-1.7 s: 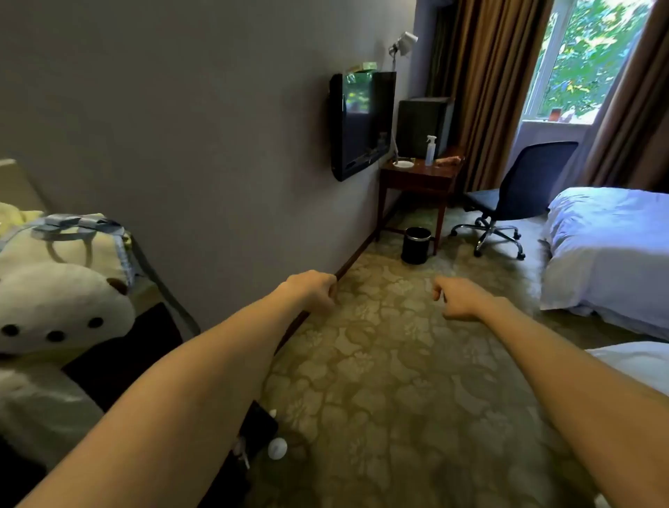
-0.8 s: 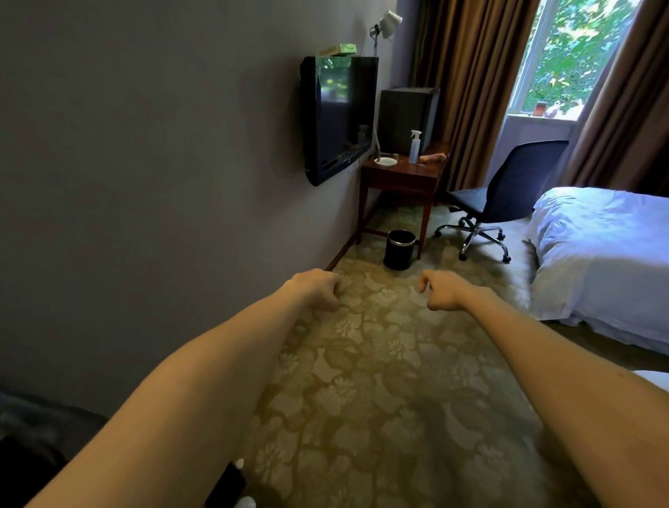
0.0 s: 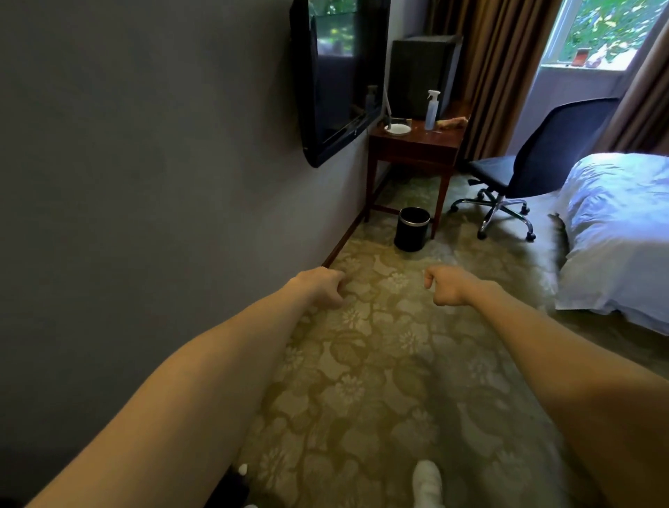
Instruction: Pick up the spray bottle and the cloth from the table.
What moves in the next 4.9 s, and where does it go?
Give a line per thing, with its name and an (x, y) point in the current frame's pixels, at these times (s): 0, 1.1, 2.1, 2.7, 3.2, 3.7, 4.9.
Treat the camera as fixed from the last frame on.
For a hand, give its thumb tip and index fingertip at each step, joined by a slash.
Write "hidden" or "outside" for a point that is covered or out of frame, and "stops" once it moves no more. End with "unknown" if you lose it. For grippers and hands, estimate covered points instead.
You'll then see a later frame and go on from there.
left hand: (346, 302)/(340, 294) (410, 226)/(410, 221) (425, 162)/(426, 161) (457, 144)/(454, 143) (461, 137)/(460, 137) (452, 123)/(452, 123) (451, 112)/(446, 112)
right hand: (439, 297)/(427, 288) (472, 215)/(461, 213) (471, 162)/(467, 161) (491, 145)/(485, 143) (496, 137)/(490, 137) (484, 121)/(478, 121) (479, 108)/(473, 108)

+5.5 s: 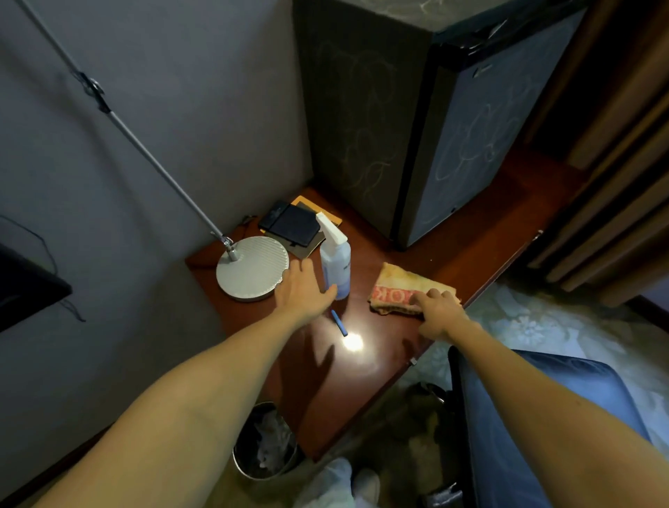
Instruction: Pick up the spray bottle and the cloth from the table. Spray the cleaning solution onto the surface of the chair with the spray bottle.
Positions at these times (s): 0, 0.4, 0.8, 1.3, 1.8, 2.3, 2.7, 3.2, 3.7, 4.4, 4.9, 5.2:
white spray bottle: (336, 260) (337, 259) (341, 254) (371, 274) (449, 364) (446, 449) (491, 502) outside outside outside outside outside
yellow cloth with red print: (410, 292) (406, 291) (409, 298) (435, 328) (530, 401) (626, 463) outside outside outside outside outside outside
left hand: (334, 284)/(309, 265) (353, 242)/(317, 228) (357, 235)/(339, 227) (396, 250)/(391, 237) (494, 345)/(493, 327) (501, 443)/(499, 425) (550, 490)/(543, 475) outside outside outside outside outside
right hand: (422, 323)/(411, 296) (399, 300)/(402, 273) (396, 303)/(392, 281) (436, 320)/(431, 304) (540, 391)/(539, 367) (644, 454)/(640, 412) outside outside outside outside outside outside

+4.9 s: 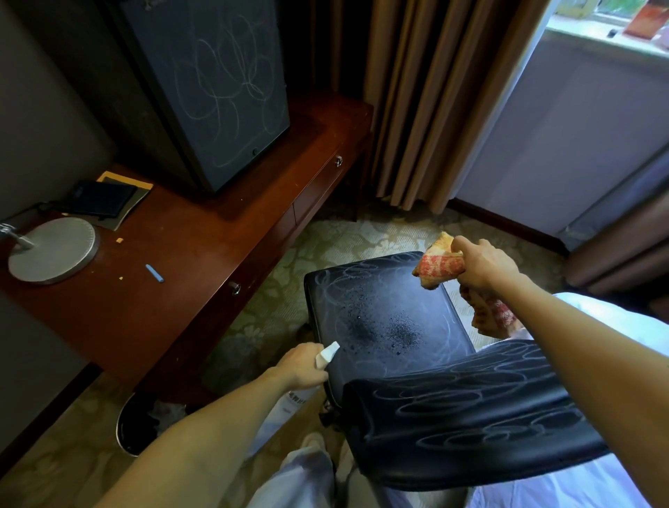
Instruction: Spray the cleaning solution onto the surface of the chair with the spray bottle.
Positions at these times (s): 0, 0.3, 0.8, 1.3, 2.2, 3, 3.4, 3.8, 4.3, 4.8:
white spray bottle: (290, 401) (351, 343) (347, 365) (284, 414) (355, 353) (324, 378) (298, 409) (286, 457) outside outside
yellow cloth with red print: (462, 282) (499, 279) (540, 297) (501, 275) (595, 280) (543, 264) (532, 267) (535, 277) (573, 352) outside
left hand: (323, 375)/(318, 368) (373, 328)/(369, 318) (370, 355)/(368, 343) (331, 406)/(329, 392) (398, 360)/(399, 350) (346, 382)/(350, 373) (331, 403)/(330, 393) (321, 450)/(327, 434) outside outside
right hand: (454, 274)/(451, 248) (492, 273)/(492, 244) (532, 291)/(535, 256) (496, 270)/(488, 237) (598, 281)/(584, 242) (547, 266)/(531, 237) (535, 266)/(518, 237) (534, 273)/(515, 239) (575, 350)/(544, 317) outside/(659, 383)

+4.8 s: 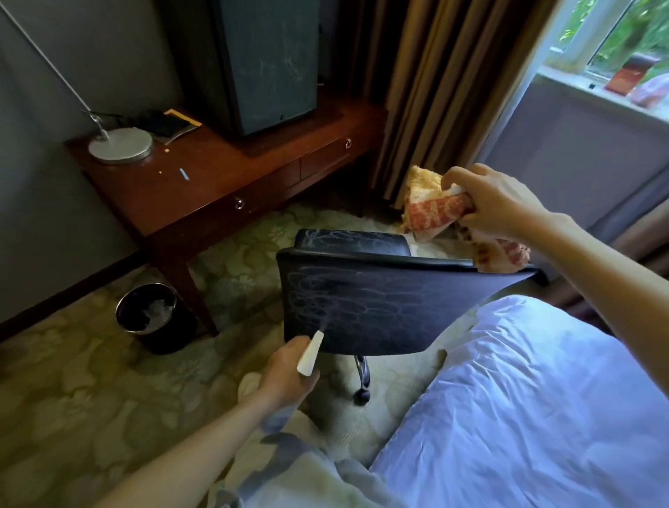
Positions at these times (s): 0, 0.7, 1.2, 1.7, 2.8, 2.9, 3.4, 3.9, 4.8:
white spray bottle: (290, 390) (336, 408) (281, 424) (257, 438) (345, 391) (333, 389) (275, 387) (234, 337) (133, 188)
yellow cloth with red print: (458, 218) (513, 231) (524, 242) (501, 232) (493, 213) (480, 209) (410, 200) (317, 179) (210, 163)
left hand: (315, 370)/(311, 357) (356, 394)/(357, 381) (308, 412)/(308, 390) (280, 433)/(281, 408) (370, 370)/(371, 369) (361, 367)/(360, 364) (301, 367)/(296, 349) (246, 305)/(237, 298) (129, 158)/(117, 158)
right hand: (461, 212)/(442, 187) (521, 228)/(504, 196) (532, 239)/(516, 206) (509, 229)/(492, 197) (503, 208)/(487, 175) (487, 205)/(471, 171) (412, 194)/(394, 163) (321, 176)/(300, 151) (214, 162)/(199, 149)

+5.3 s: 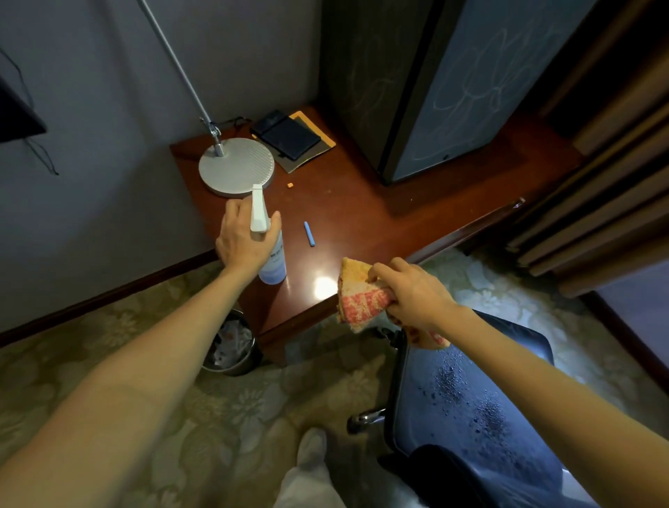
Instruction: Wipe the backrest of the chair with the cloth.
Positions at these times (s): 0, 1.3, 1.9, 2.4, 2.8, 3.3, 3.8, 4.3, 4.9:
yellow cloth with red print: (382, 302) outside outside outside outside outside outside outside outside
left hand: (277, 215)/(256, 206) outside outside outside outside outside outside outside outside
right hand: (388, 303)/(370, 275) outside outside outside outside unknown

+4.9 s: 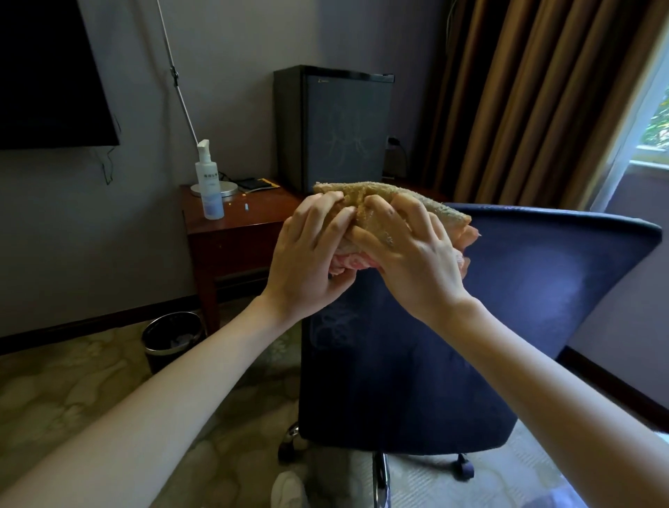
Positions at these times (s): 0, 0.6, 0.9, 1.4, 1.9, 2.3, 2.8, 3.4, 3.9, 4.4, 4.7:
yellow cloth with red print: (387, 225) (383, 273) (383, 323) (374, 292) (356, 243) (363, 257) (365, 289) (382, 337) (389, 354) (411, 229) (413, 256)
left hand: (361, 255)/(348, 207) (350, 303)/(353, 261) (351, 347)/(357, 312) (353, 302)/(350, 284) (323, 246)/(322, 224) (319, 262)/(322, 242) (333, 299)/(332, 276) (352, 348)/(356, 325) (367, 362)/(372, 349) (375, 242)/(376, 221) (373, 268)/(379, 252)
right hand: (375, 244)/(356, 228) (388, 283)/(364, 273) (391, 351)/(363, 327) (376, 301)/(358, 294) (376, 253)/(347, 240) (377, 264)/(349, 256) (380, 297)/(352, 286) (404, 347)/(373, 338) (418, 382)/(388, 357) (439, 241)/(408, 231) (438, 262)/(409, 257)

